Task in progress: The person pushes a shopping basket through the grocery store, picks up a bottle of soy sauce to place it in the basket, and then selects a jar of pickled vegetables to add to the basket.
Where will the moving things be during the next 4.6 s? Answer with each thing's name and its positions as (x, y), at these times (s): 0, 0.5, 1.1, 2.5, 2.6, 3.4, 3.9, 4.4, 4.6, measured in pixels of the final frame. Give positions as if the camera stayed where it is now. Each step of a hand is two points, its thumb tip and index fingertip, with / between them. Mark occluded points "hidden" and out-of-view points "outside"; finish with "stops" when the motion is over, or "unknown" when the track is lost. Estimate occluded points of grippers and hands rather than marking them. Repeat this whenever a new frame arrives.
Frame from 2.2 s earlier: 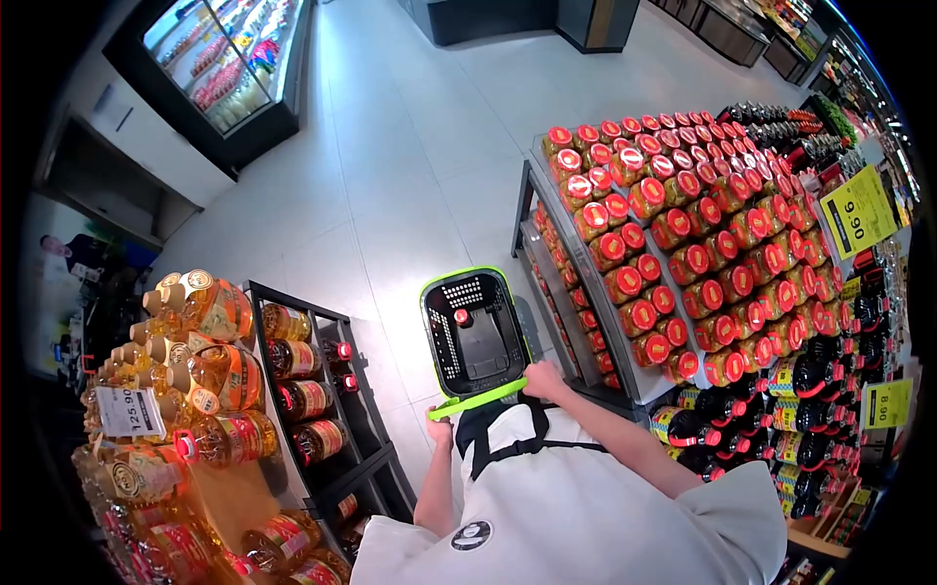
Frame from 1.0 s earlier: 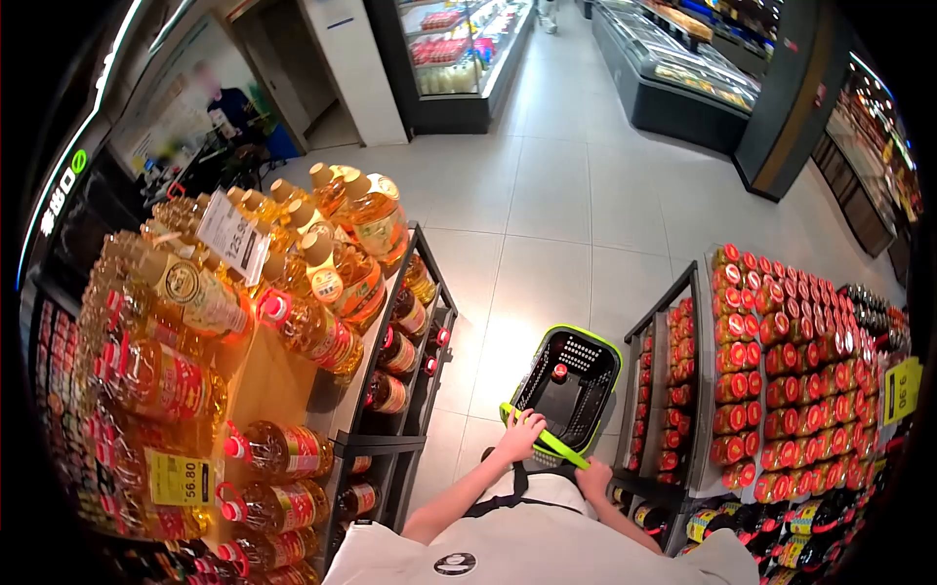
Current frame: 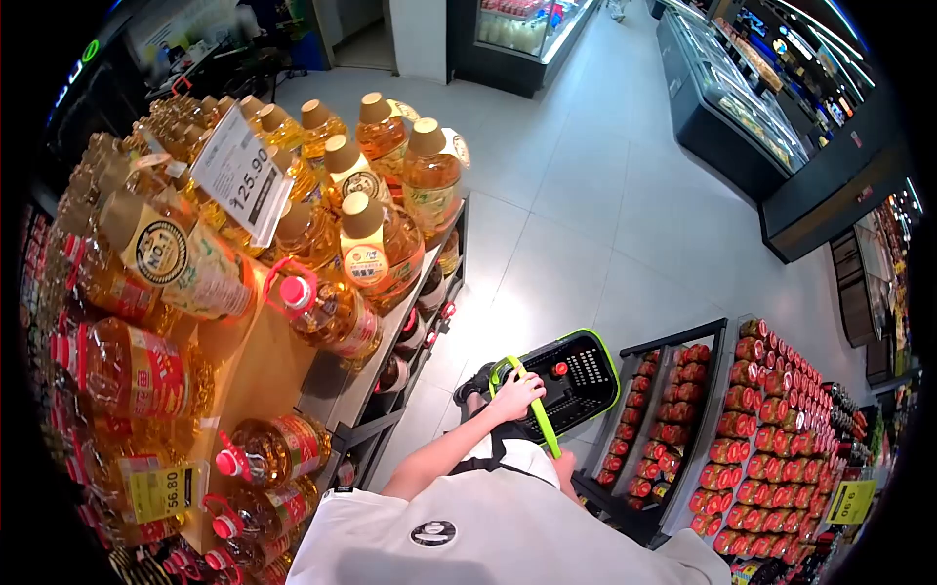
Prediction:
black shopping basket with green handle: (565, 383) (595, 352) (616, 355) (585, 426) (588, 426) (624, 415) (622, 415) (622, 421) (619, 432)
left hand: (528, 405)/(541, 397) (558, 354)/(572, 348) (588, 359)/(603, 356) (608, 384)/(608, 386) (611, 384)/(611, 387) (629, 367)/(630, 373) (643, 364)/(645, 369) (641, 362)/(642, 367) (637, 362)/(637, 366)
right hand: (545, 457)/(552, 456) (558, 416)/(560, 420) (565, 415)/(568, 419) (548, 366)/(539, 369) (552, 367)/(544, 369) (574, 340)/(565, 345) stops

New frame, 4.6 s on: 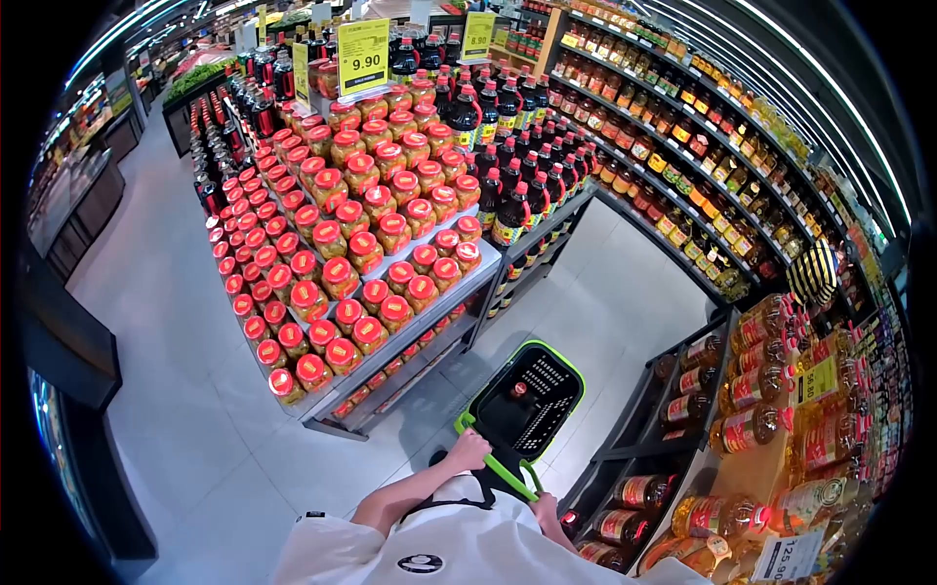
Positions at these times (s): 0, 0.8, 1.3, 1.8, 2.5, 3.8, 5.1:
black shopping basket with green handle: (526, 401) (571, 374) (592, 372) (608, 375) (628, 359) (628, 304) (611, 231)
left hand: (481, 461)/(482, 456) (522, 428)/(524, 425) (553, 399)/(555, 397) (568, 395)/(567, 392) (583, 402)/(580, 401) (624, 310)/(625, 312) (594, 262)/(595, 262)
right hand: (528, 502)/(532, 497) (566, 464)/(570, 463) (594, 438)/(591, 434) (612, 427)/(610, 425) (626, 431)/(625, 428) (647, 355)/(647, 362) (641, 298)/(640, 299)

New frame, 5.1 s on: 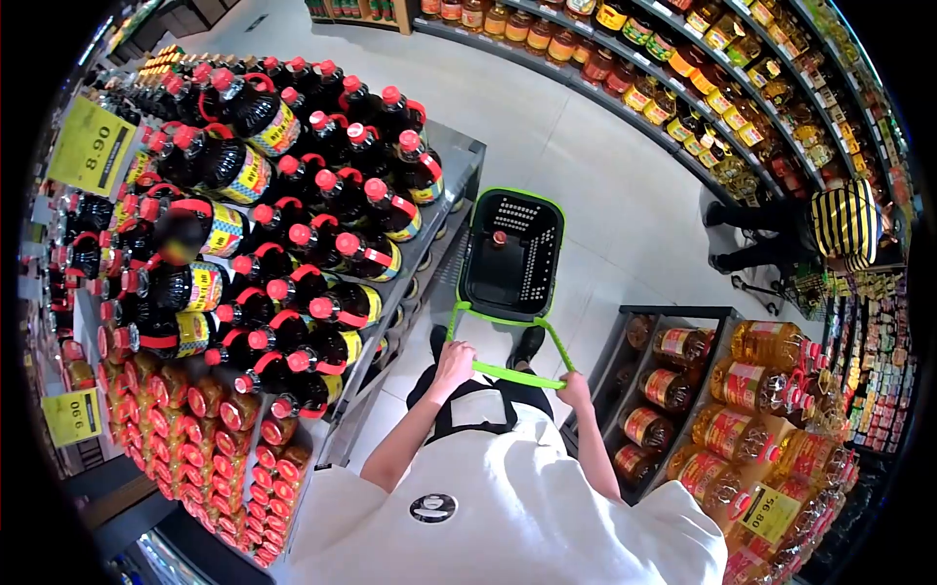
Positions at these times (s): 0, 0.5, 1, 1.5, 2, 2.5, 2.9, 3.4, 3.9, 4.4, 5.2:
black shopping basket with green handle: (511, 256) (541, 227) (579, 191) (575, 164) (574, 132) (584, 105) (575, 103) (558, 103) (525, 99) (463, 73) (396, 36)
left hand: (469, 366)/(472, 363) (484, 353)/(487, 350) (587, 312)/(580, 306) (614, 257)/(605, 252) (621, 207)/(610, 208) (630, 174)/(629, 173) (619, 175)/(616, 174) (596, 161)/(594, 161) (575, 143)/(571, 143) (531, 138)/(529, 134) (462, 84)/(459, 84)
right hand: (560, 388)/(560, 383) (586, 359)/(584, 355) (658, 259)/(656, 258) (664, 209)/(662, 207) (644, 142)/(642, 141) (646, 122)/(643, 122) (648, 122)/(645, 122) (638, 120)/(633, 119) (614, 112)/(611, 113) (567, 106)/(563, 104) (499, 54)/(494, 56)

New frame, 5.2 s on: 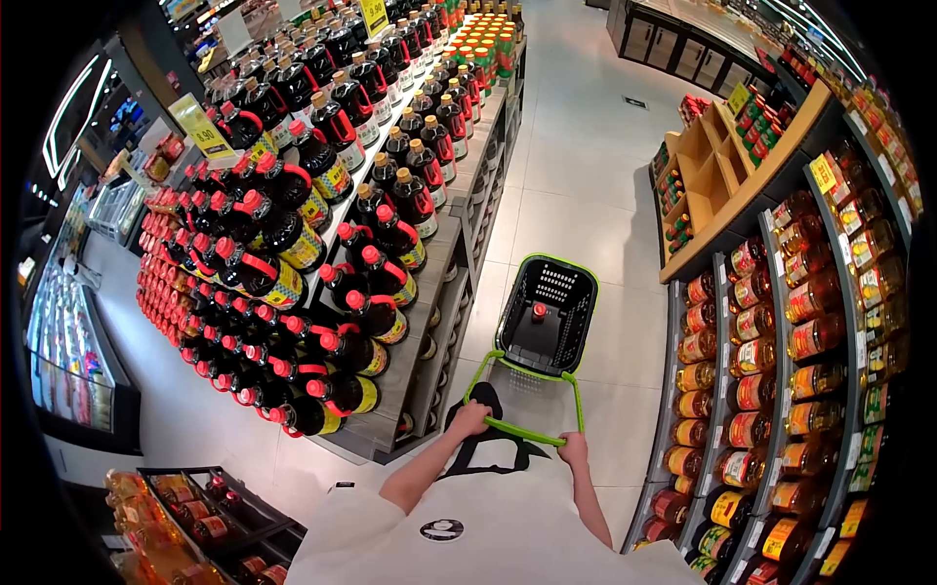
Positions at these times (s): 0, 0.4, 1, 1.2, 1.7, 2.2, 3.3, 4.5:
black shopping basket with green handle: (546, 316) (553, 294) (554, 284) (554, 279) (555, 278) (559, 269) stops
soy sauce bottle with gold cap and white label: (414, 202) (414, 202) (414, 202) (414, 202) (414, 202) (414, 202) (439, 209) (465, 203)
left hand: (485, 423)/(488, 419) (508, 369)/(506, 362) (501, 320)/(505, 316) (504, 312)/(505, 307) (505, 301)/(509, 296) (466, 243)/(474, 246) (422, 231)/(437, 210) (428, 178)/(476, 166)
right hand: (561, 445)/(559, 440) (583, 390)/(580, 388) (594, 344)/(596, 340) (597, 333)/(597, 328) (596, 328)/(598, 323) (542, 277)/(551, 276) (431, 205)/(439, 211) (488, 232)/(501, 207)

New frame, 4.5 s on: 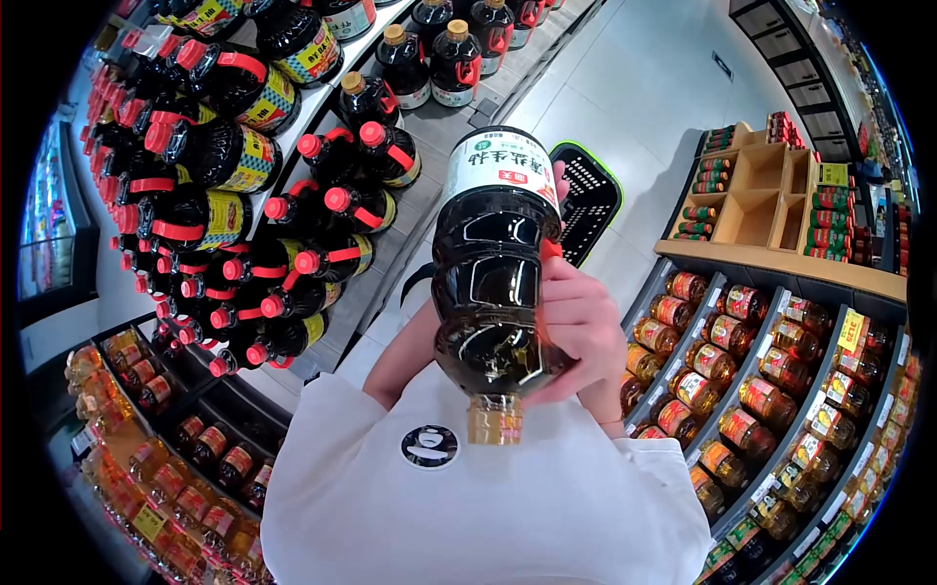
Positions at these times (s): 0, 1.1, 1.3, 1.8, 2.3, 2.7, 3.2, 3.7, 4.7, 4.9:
black shopping basket with green handle: (580, 202) (580, 202) (580, 202) (580, 202) (580, 202) (580, 202) (562, 200) stops
soy sauce bottle with gold cap and white label: (498, 271) (600, 228) (595, 238) (580, 243) (564, 223) (550, 219) (550, 218) (562, 209) (565, 212) (569, 210)
left hand: (452, 167)/(544, 163) (560, 196)/(593, 211) (580, 204)/(603, 222) (573, 229)/(585, 237) (565, 204)/(572, 214) (561, 162)/(566, 145) (549, 174)/(548, 156) (545, 175)/(540, 158) (550, 179)/(546, 160) (550, 182)/(544, 163)
right hand: (514, 380)/(552, 345) (661, 235)/(652, 247) (635, 235)/(627, 240) (606, 229)/(602, 232) (567, 212)/(566, 216) (550, 213)/(549, 217) (546, 214)/(546, 218) (560, 205)/(562, 209) (561, 204)/(564, 208) (567, 202)/(575, 203)

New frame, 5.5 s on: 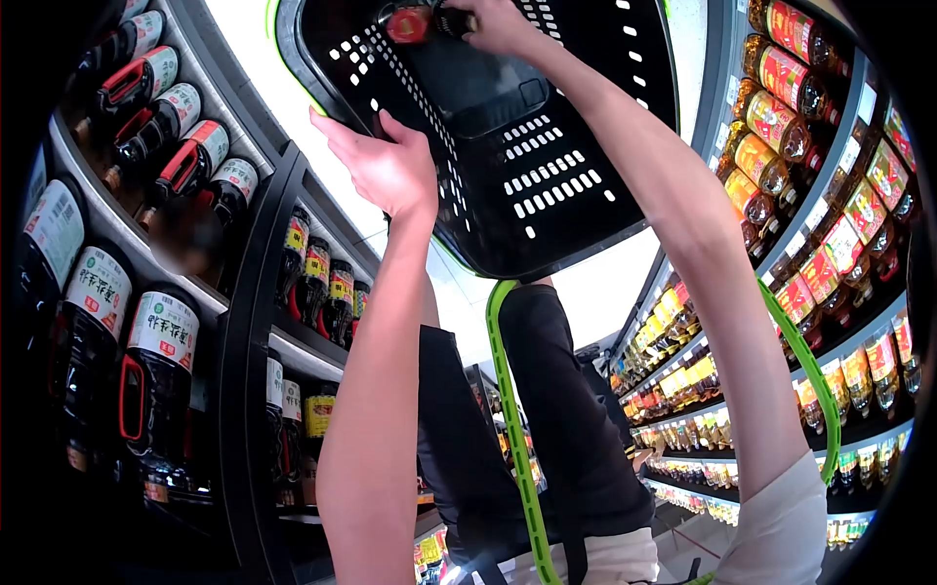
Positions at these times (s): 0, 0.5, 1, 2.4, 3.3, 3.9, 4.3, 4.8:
black shopping basket with green handle: (490, 114) (484, 115) (486, 113) (530, 87) (720, 523) (718, 532) (716, 512) (723, 509)
soy sauce bottle with gold cap and white label: (455, 19) (456, 15) (457, 11) (475, 0) stops
left hand: (386, 116)/(309, 115) (385, 119)/(309, 120) (385, 116)/(310, 117) (573, 437)/(550, 416) (663, 550)/(672, 525) (652, 554)/(662, 527) (648, 533)/(656, 516) (645, 530)/(655, 511)
right hand: (470, 35)/(451, 11) (473, 20)/(441, 8) (485, 11)/outside (734, 341)/(737, 318) (726, 505)/(724, 493) (713, 505)/(710, 500) (716, 498)/(715, 494) (713, 508)/(711, 504)

